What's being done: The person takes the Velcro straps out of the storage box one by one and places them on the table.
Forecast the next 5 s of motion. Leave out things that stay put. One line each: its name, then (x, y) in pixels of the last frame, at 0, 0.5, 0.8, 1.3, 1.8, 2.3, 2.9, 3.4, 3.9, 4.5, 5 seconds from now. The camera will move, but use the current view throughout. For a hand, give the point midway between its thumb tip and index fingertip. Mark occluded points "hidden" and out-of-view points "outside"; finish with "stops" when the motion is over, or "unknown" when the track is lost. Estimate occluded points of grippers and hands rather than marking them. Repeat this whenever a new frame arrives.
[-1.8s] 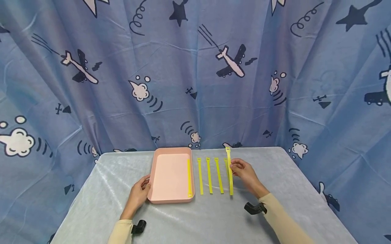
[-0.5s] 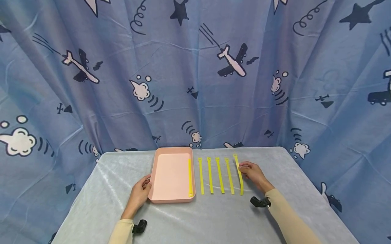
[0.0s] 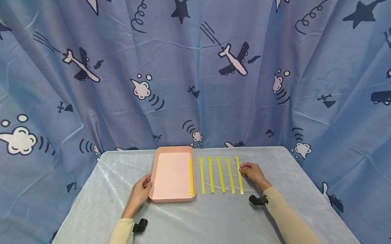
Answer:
right hand: (246, 168) (246, 170) (246, 168) (242, 168) (232, 168) (221, 169) (209, 166) (200, 166) (193, 172) (190, 174) (189, 177)

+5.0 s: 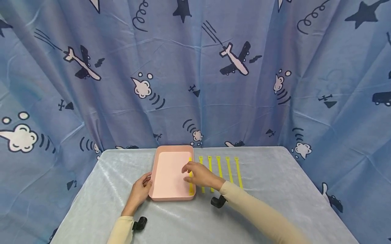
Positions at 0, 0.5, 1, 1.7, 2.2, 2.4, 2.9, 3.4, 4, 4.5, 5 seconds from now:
yellow Velcro strap: (191, 176) (191, 176) (191, 176) (188, 176) (188, 176) (187, 176) (186, 177) (183, 178) (180, 179) (181, 175) (182, 175)
right hand: (190, 176) (191, 177) (192, 178) (190, 178) (191, 178) (189, 180) (188, 180) (188, 181) (185, 180) (182, 175) (184, 168)

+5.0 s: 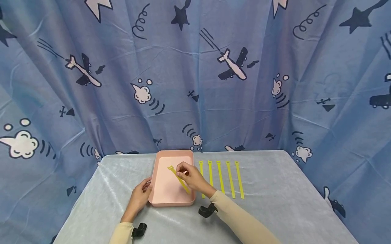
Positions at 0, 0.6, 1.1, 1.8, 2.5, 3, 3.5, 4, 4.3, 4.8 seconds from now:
yellow Velcro strap: (181, 180) (184, 179) (191, 176) (204, 174) (222, 174) (235, 174) (242, 176) (248, 179) (249, 181) (249, 183)
right hand: (183, 172) (188, 169) (197, 167) (209, 163) (228, 163) (241, 163) (247, 164) (252, 167) (254, 169) (255, 170)

